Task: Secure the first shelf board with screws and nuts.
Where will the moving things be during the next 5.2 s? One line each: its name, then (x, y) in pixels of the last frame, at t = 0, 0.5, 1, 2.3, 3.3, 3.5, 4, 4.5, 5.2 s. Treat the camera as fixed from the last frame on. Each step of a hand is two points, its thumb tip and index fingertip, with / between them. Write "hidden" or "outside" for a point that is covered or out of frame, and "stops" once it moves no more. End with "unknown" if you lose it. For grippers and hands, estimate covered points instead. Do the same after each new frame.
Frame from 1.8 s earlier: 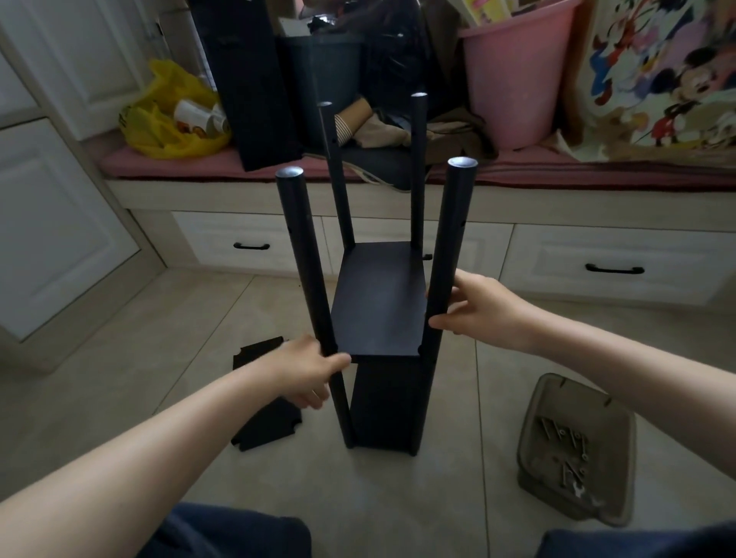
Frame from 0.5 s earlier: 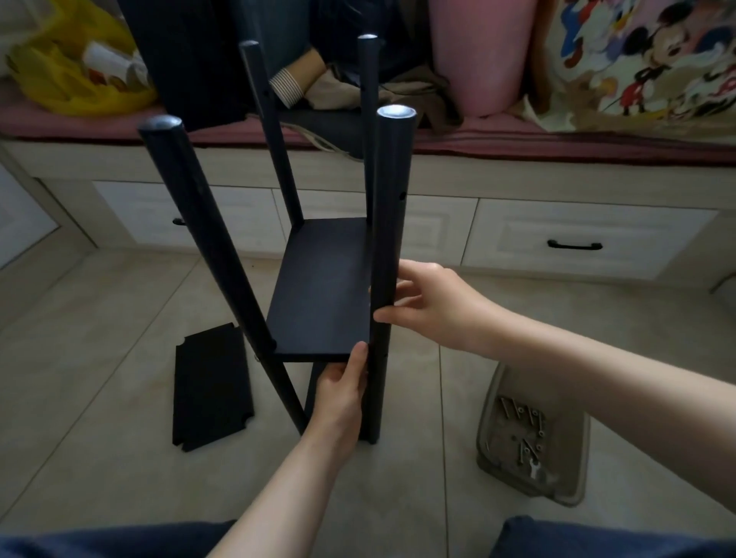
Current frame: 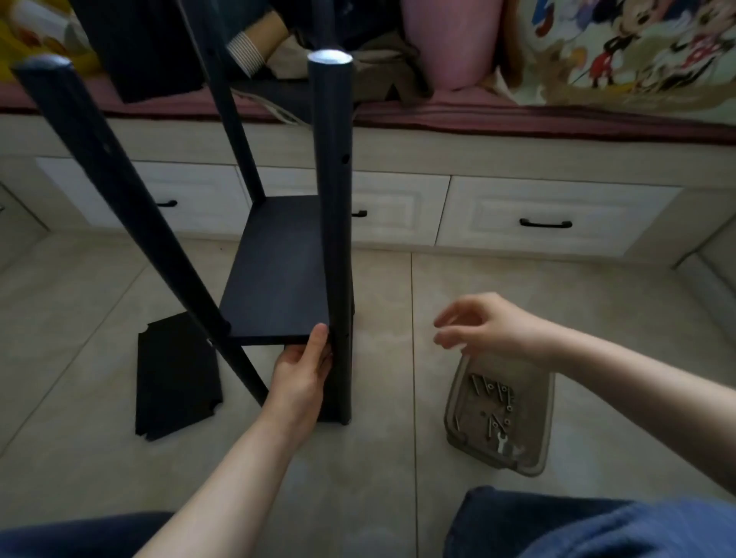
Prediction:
translucent brown plastic hardware tub: (500, 408) (502, 395) (461, 391) (439, 410) stops
long silver screw: hidden hidden hidden hidden (410, 357) (366, 354) (359, 344) (358, 347) (346, 343)
right hand: (439, 336)/(435, 327) (436, 440)/(447, 398) (424, 443)/(405, 403) (418, 438)/(414, 437) (425, 373)/(425, 365) (378, 373)/(382, 365) (373, 361)/(373, 356) (368, 362)/(368, 355) (349, 344)/(353, 340)

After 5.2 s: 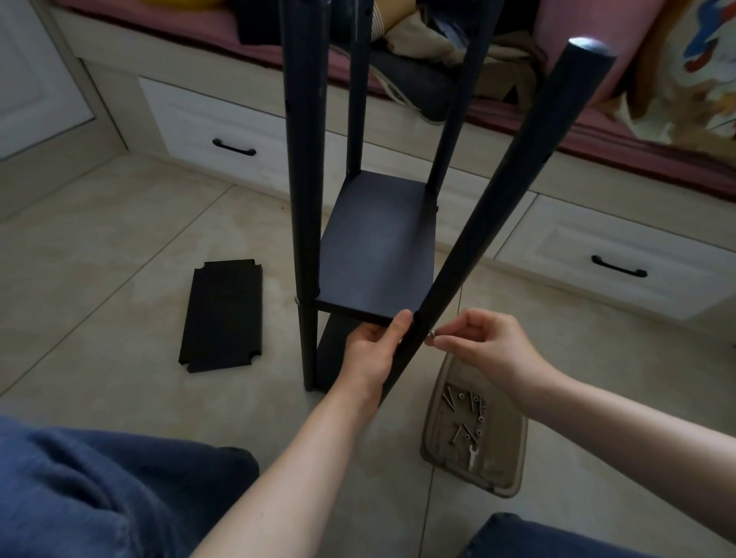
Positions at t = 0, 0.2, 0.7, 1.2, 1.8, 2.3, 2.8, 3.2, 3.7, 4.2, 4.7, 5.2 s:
right hand: (433, 337)/(437, 334) (432, 334)/(435, 331) (431, 334)/(436, 331) (429, 338)/(438, 331) (430, 338)/(436, 330) (429, 335)/(441, 332) (429, 337)/(440, 333) (427, 338)/(436, 332) (429, 335)/(442, 333) (433, 339)/(440, 331) (439, 332)/(439, 326) (436, 336)/(437, 279)

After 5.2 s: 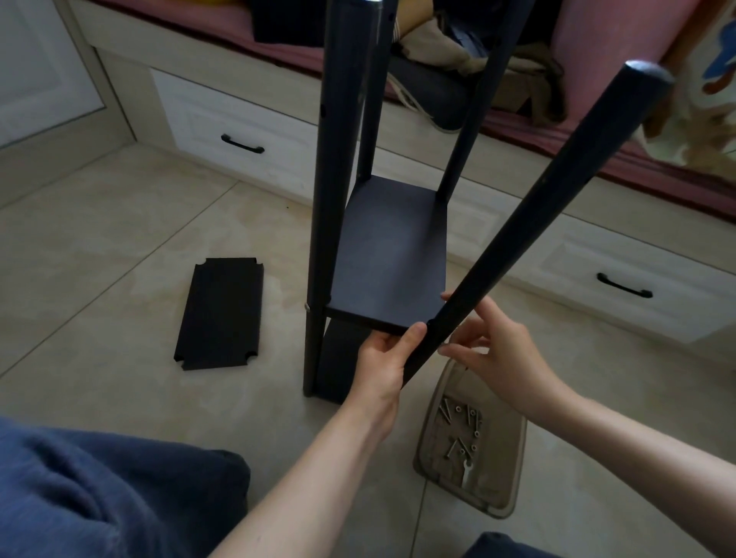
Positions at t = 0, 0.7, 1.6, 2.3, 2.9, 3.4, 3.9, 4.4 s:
left hand: (424, 327)/(423, 320) (419, 326)/(418, 320) (417, 328)/(422, 322) (413, 328)/(413, 323) (436, 360)/(426, 317) (437, 353)/(428, 312) (430, 346)/(409, 313) (422, 340)/(405, 316)
right hand: (438, 351)/(442, 292) (437, 347)/(430, 294) (431, 347)/(426, 309) (426, 349)/(429, 333) (436, 342)/(424, 331) (430, 308)/(419, 322) (461, 341)/(448, 347) (469, 440)/(470, 452)

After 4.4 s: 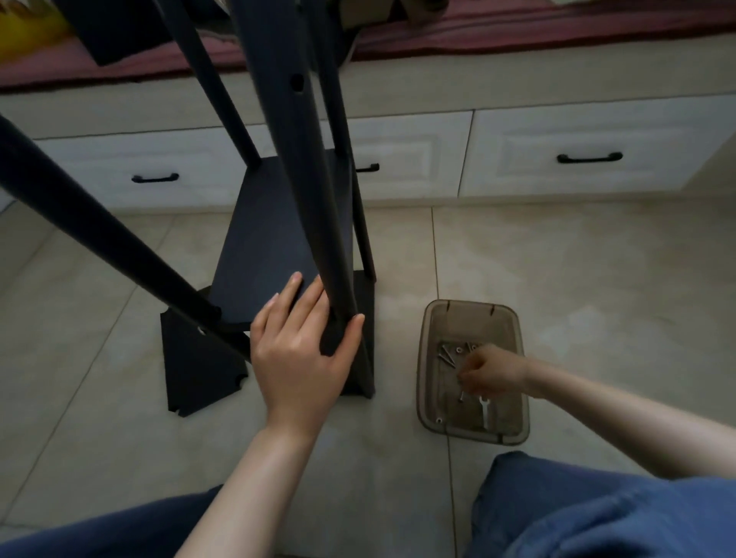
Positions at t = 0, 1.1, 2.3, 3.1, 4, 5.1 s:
black four-legged shelf rack: (283, 239) (292, 236) (239, 228) (159, 258) (191, 332) (193, 339)
left hand: (348, 310)/(329, 292) (355, 308)/(336, 292) (322, 304)/(315, 273) (183, 307)/(166, 269) (216, 396)/(200, 368) (219, 415)/(211, 360)
right hand: (465, 380)/(469, 392) (444, 406)/(442, 401) (337, 285)/(329, 304) (228, 276)/(223, 288) (236, 357)/(236, 366) (236, 377)/(242, 387)

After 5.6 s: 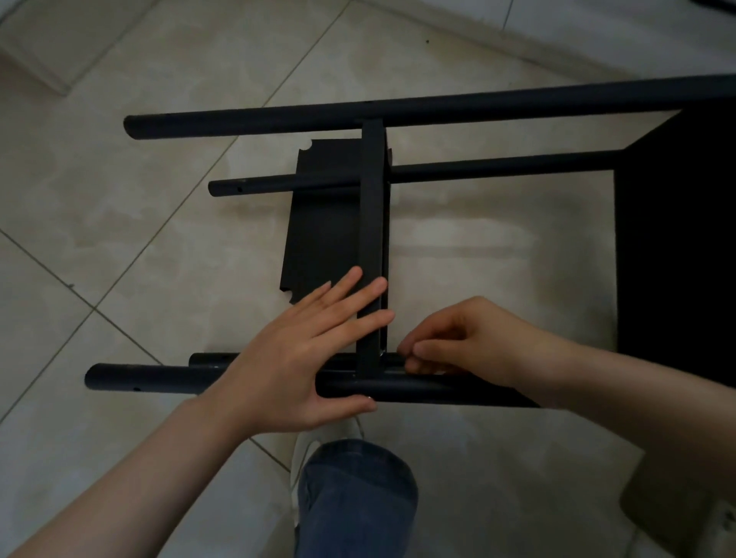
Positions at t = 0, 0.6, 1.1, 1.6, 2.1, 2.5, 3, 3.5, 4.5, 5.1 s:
right hand: (411, 350)/(398, 353) (381, 355)/(377, 354) (383, 360)/(380, 358) (378, 356)/(380, 359) (373, 355)/(374, 364) (367, 358)/(383, 371) (373, 361)/(384, 368) stops

